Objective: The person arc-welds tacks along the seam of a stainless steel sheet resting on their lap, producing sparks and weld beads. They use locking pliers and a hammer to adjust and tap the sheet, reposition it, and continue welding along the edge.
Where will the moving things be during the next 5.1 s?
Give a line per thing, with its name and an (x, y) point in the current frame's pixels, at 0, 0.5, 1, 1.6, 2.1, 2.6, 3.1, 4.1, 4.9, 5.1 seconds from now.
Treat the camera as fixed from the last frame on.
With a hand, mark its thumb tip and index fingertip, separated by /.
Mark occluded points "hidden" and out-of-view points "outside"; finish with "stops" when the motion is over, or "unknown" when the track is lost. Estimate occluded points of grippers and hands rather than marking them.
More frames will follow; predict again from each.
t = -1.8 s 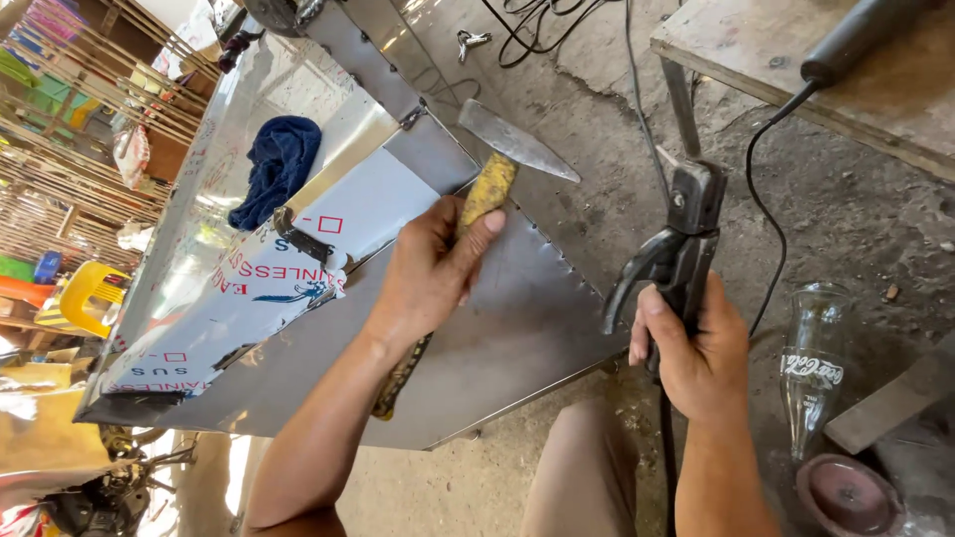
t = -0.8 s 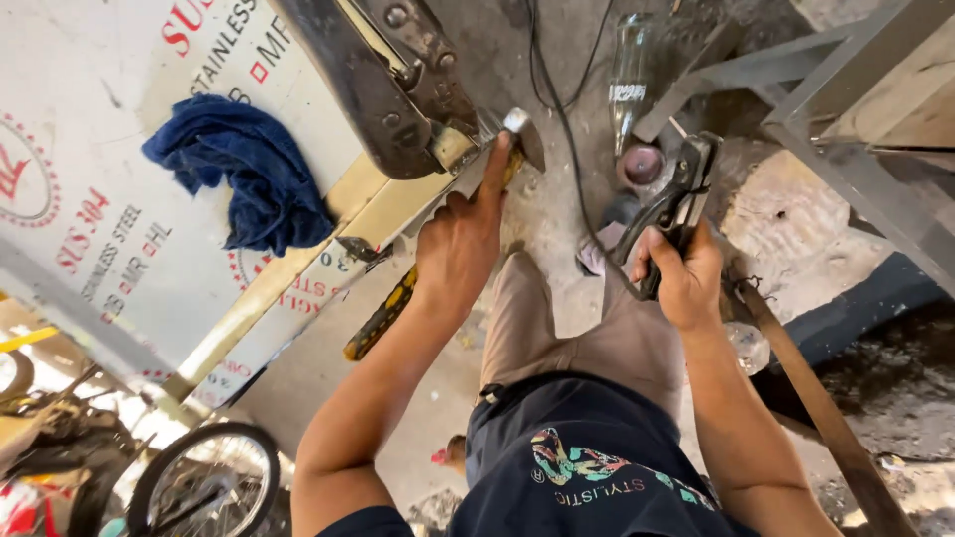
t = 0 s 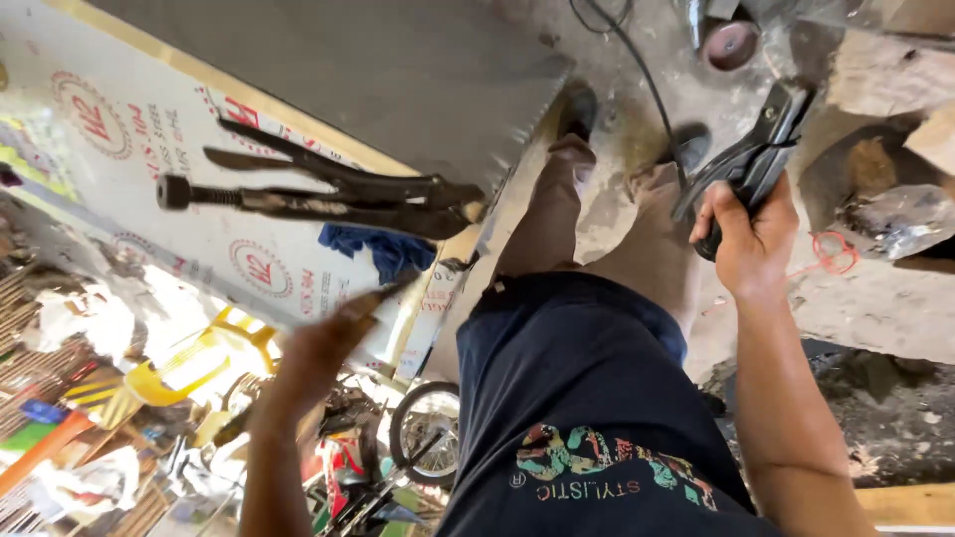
yellow-handled chipping hammer: (340, 321) outside (402, 24) (390, 28) (386, 27) (387, 22) stops
black welding electrode holder: (754, 161) (661, 228) (579, 236) (551, 208) (537, 213) stops
left hand: (360, 324)/(366, 325) (410, 17)/outside (540, 115)/(482, 93) stops
right hand: (723, 185)/(733, 178) (641, 246)/(650, 247) (571, 255)/(584, 249) (542, 233)/(540, 229) (531, 239)/(535, 226) stops

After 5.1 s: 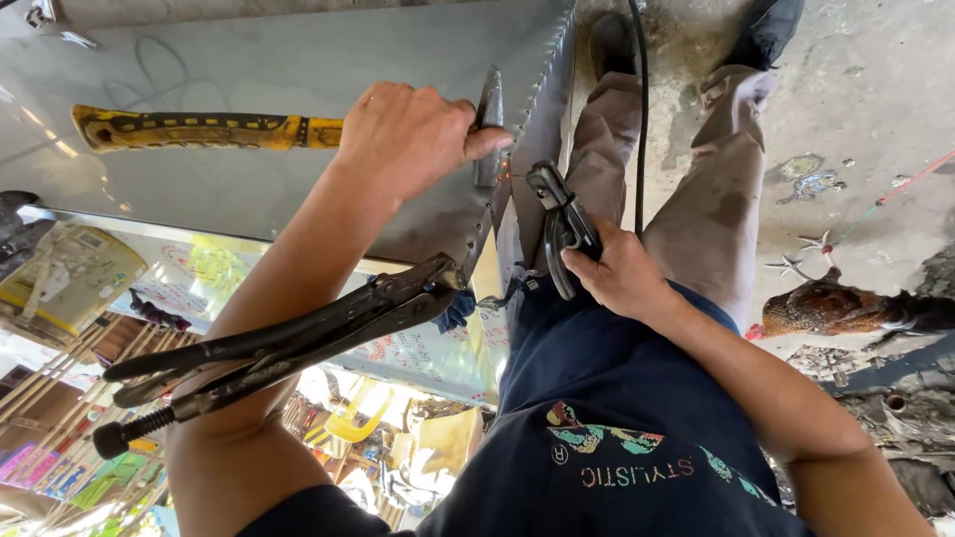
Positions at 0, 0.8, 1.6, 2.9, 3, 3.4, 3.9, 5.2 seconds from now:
yellow-handled chipping hammer: (310, 133) (311, 148) (309, 146) (311, 147) (311, 144) (311, 146) (309, 146) (315, 153)
black welding electrode holder: (566, 221) (589, 208) (554, 224) (554, 222) (555, 221) (556, 221) stops
right hand: (567, 254)/(569, 241) (584, 243)/(585, 239) (559, 257)/(568, 248) stops

